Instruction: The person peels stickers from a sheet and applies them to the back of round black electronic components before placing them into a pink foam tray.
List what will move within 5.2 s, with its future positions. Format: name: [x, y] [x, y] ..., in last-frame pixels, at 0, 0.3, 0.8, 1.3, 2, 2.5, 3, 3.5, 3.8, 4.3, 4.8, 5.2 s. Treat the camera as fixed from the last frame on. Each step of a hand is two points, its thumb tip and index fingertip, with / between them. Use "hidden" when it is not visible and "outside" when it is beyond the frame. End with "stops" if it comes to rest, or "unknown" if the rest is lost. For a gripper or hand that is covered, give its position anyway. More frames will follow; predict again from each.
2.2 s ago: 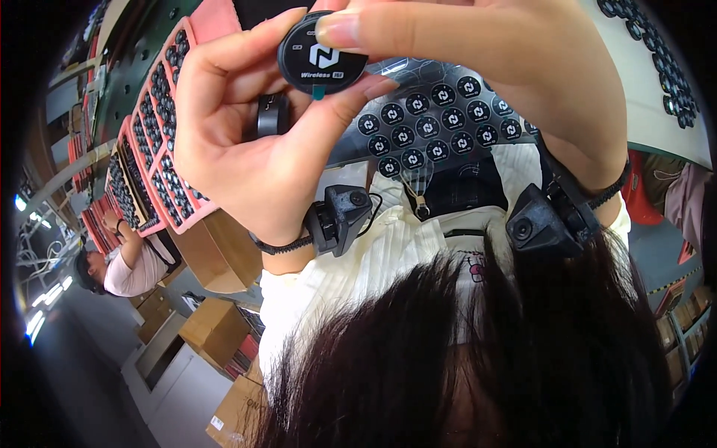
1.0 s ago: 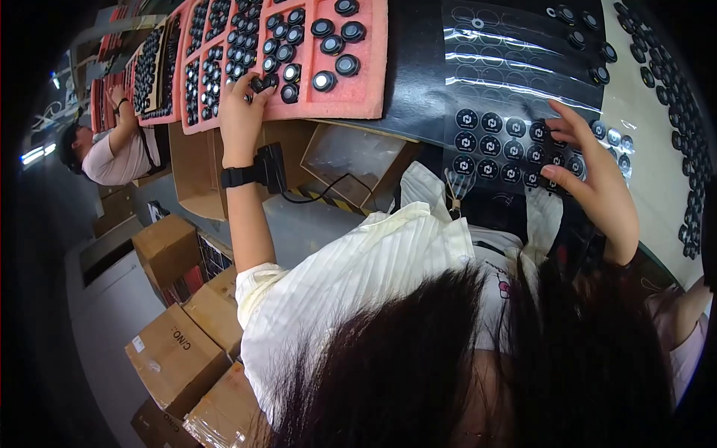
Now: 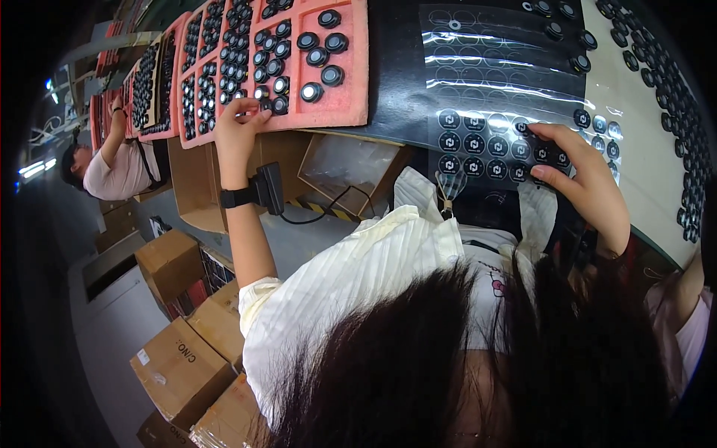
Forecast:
round black component: [581, 64] [581, 64] [581, 64] [581, 64] [581, 64] [581, 64] [581, 64] [581, 64] [581, 64] [579, 64] [602, 85] [621, 113]
round black component: hidden hidden hidden hidden hidden [261, 39] [282, 31] hidden hidden hidden hidden hidden
round black logo sticker: [581, 118] [581, 118] [581, 118] [581, 118] [581, 118] [581, 118] [581, 118] [581, 118] [581, 118] [580, 117] [618, 123] [687, 158]
left hand: [268, 112]/[258, 101] [262, 107]/[253, 97] [280, 87]/[274, 77] [281, 101]/[277, 93] [284, 56]/[269, 55] [260, 50]/[260, 51] [281, 39]/[286, 19] [308, 43]/[310, 15] [311, 47]/[299, 17] [564, 64]/[573, 44] [577, 95]/[589, 62] [579, 117]/[593, 68]
right hand: [542, 172]/[536, 130] [542, 174]/[536, 132] [543, 177]/[538, 137] [545, 179]/[540, 139] [550, 179]/[545, 140] [551, 180]/[546, 142] [548, 182]/[545, 142] [590, 147]/[592, 124] [576, 101]/[577, 94] [564, 104]/[566, 99] [600, 108]/[598, 107] [637, 114]/[631, 113]

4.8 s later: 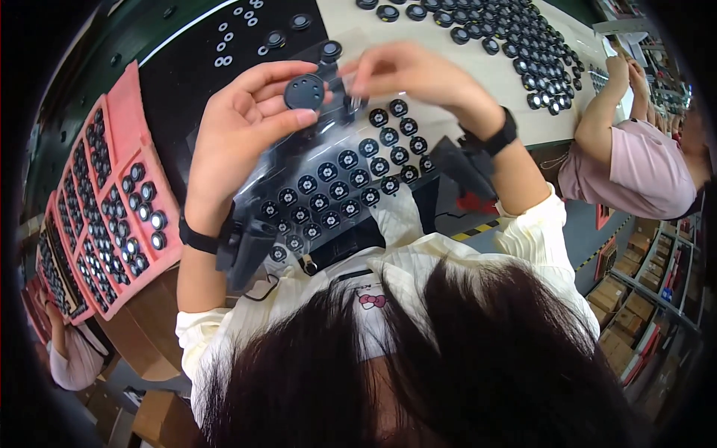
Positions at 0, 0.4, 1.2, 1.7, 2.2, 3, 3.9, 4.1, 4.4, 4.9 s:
round black component: [304, 93] [311, 115] [312, 112] [301, 113] [343, 147] hidden [256, 135] [260, 141] [271, 145] [284, 137]
round black component: [285, 62] [285, 62] [285, 62] [285, 62] [285, 62] [288, 67] [297, 98] [300, 105] [302, 107] [308, 102]
round black logo sticker: [356, 103] [316, 121] [321, 118] [312, 118] [349, 149] hidden hidden hidden hidden hidden
round black logo sticker: [379, 116] [379, 116] [379, 116] hidden hidden [371, 114] [340, 94] [329, 98] [338, 106] [331, 102]
left hand: [312, 110]/[312, 66] [309, 138]/[300, 80] [288, 123]/[271, 72] [286, 121]/[261, 72] [300, 154]/[315, 95] [294, 74]/[297, 51] [300, 122]/[281, 61] [301, 129]/[281, 64] [311, 129]/[286, 63] [319, 122]/[294, 56]
right hand: [359, 92]/[360, 91] [330, 95]/[334, 96] [309, 96]/[316, 102] [296, 99]/[306, 101] [348, 111]/[347, 57] [368, 106]/[368, 98] [339, 58]/[328, 67] [322, 68]/[319, 76] [330, 89]/[334, 92] [298, 98]/[305, 86]

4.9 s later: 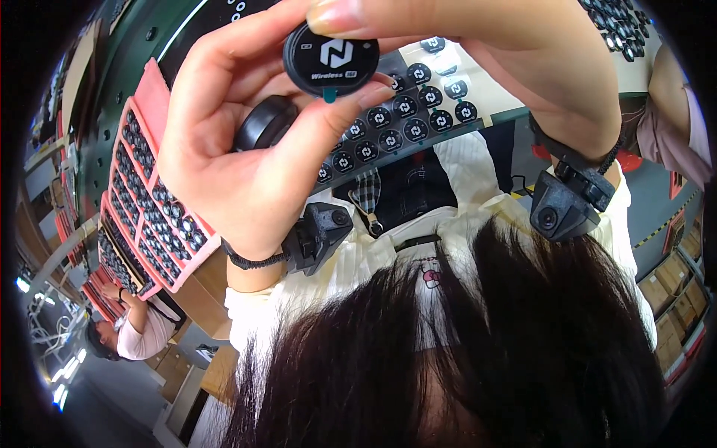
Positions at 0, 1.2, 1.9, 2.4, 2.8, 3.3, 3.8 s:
round black component: [267, 124] [296, 63] [294, 66] [276, 60] [264, 106] [255, 114] [255, 119]
round black component: [329, 56] [311, 43] [310, 43] hidden hidden hidden hidden
round black component: outside outside [342, 1] [311, 10] [304, 40] [293, 41] [287, 46]
round black logo sticker: [432, 44] [431, 48] [435, 53] outside [311, 36] [296, 42] [288, 47]
left hand: [345, 79]/[286, 8] [345, 13]/[339, 16] [355, 8]/[347, 0] [319, 34]/[284, 7] [341, 63]/[252, 33] [306, 59]/[227, 42] [335, 62]/[237, 42]
right hand: [291, 59]/[307, 40] [429, 37]/[430, 26] [436, 45]/[436, 34] outside [303, 6]/[325, 16] [283, 26]/[315, 28] [279, 48]/[315, 37]

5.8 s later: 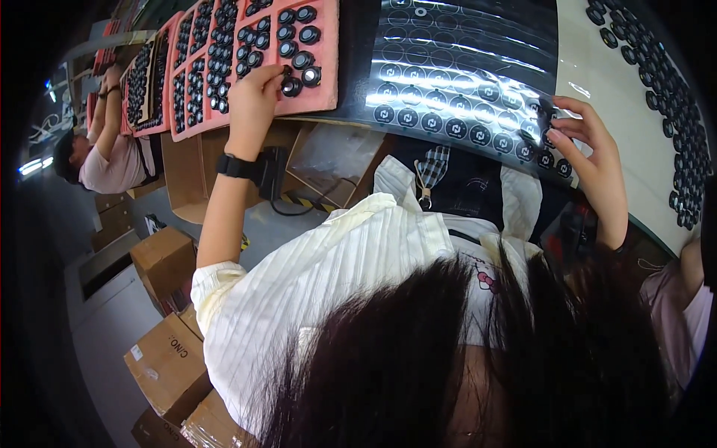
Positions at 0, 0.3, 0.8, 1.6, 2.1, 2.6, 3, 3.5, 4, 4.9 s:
clear sticker sheet: [465, 84] [465, 84] [465, 84] [465, 84] [465, 84] [465, 84] [486, 73] [508, 158] [541, 131] [535, 67]
left hand: [279, 74]/[278, 59] [264, 63]/[266, 56] [273, 40]/[292, 20] [338, 60]/[330, 32] [347, 57]/[330, 22] [337, 42]/[321, 19] [354, 66]/[338, 50] [444, 115]/[460, 112] [452, 95]/[468, 88] [470, 83]/[452, 83]
right hand: [554, 130]/[553, 99] [538, 122]/[535, 95] [320, 68]/[317, 40] [357, 33]/[335, 13] [611, 121]/[623, 81] [630, 137]/[610, 115] [582, 126]/[570, 117] [601, 214]/[591, 201] [612, 179]/[613, 172] [597, 140]/[601, 132]

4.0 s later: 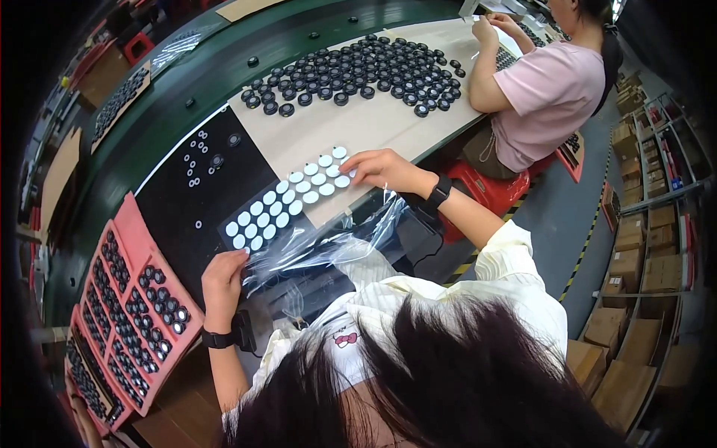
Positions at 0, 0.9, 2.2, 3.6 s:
clear sticker sheet: [308, 218] [267, 195] [272, 207] [286, 202]
left hand: [240, 264]/[242, 253] [244, 247]/[239, 257] [255, 243]/[244, 253] [255, 282]/[238, 258]
right hand: [358, 183]/[351, 180] [330, 179]/[331, 171] [327, 189]/[340, 168] [382, 186]/[372, 164]

